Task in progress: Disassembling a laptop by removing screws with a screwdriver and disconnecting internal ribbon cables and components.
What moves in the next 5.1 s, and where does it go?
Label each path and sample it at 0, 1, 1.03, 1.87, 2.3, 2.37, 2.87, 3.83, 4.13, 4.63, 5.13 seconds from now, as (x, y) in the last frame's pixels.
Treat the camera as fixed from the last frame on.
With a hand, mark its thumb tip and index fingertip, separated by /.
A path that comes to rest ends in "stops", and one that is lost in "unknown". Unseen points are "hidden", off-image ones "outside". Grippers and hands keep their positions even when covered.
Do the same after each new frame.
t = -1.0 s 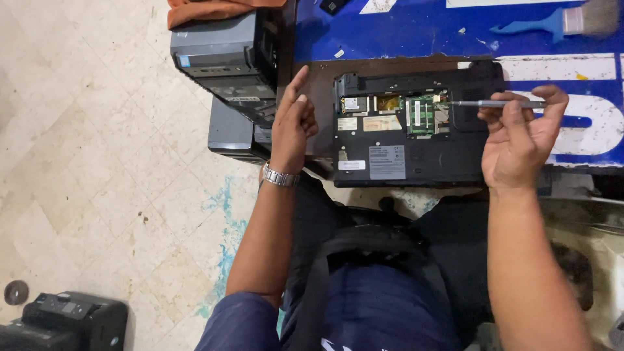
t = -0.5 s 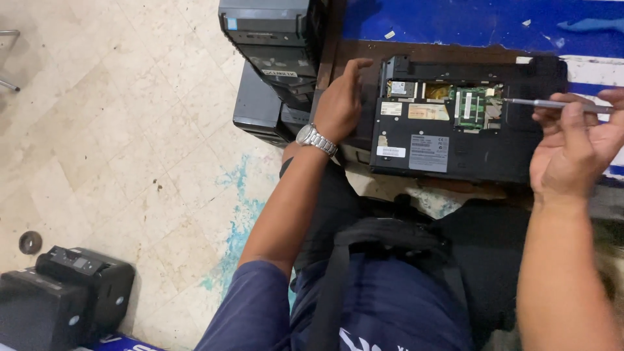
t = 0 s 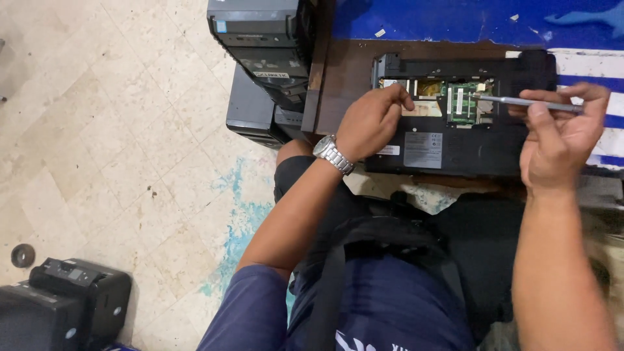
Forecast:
silver precision screwdriver: (528, 102) (512, 94) (515, 94) (529, 97) (533, 95) (533, 95) (531, 98) (570, 110) (582, 114) (511, 127) (620, 108)
left hand: (394, 105)/(408, 110) (396, 69)/(391, 70) (384, 66)/(379, 68) (327, 64)/(340, 39) (343, 92)/(332, 61) (345, 90)/(336, 57) (343, 95)/(351, 66) (391, 181)/(363, 110) (391, 178)/(365, 109) (396, 177)/(383, 115) (396, 179)/(382, 116)
right hand: (534, 105)/(568, 95) (510, 108)/(514, 90) (511, 107)/(515, 89) (524, 102)/(529, 85) (528, 102)/(532, 85) stops

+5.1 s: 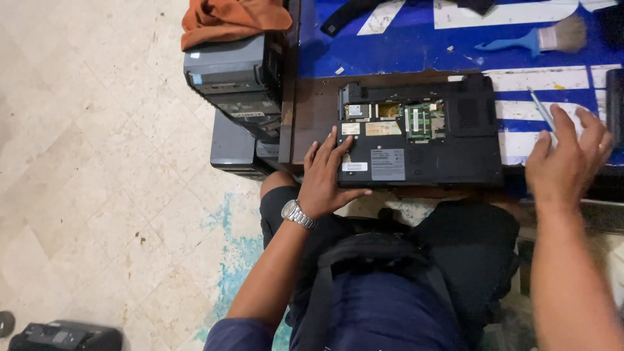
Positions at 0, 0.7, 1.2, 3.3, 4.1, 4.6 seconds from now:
black Toshiba laptop: (419, 132) (462, 139) (472, 66) (439, 53) (433, 69) (423, 143)
left hand: (370, 195)/(349, 140) (365, 241)/(364, 192) (363, 223)/(367, 197) (325, 92)/(322, 93) (287, 94)/(286, 97) (358, 192)/(345, 129)
right hand: (547, 138)/(550, 118) (467, 165)/(491, 162) (508, 120)/(528, 69) (469, 29)/outside (468, 75)/(465, 31) (428, 191)/(414, 175)

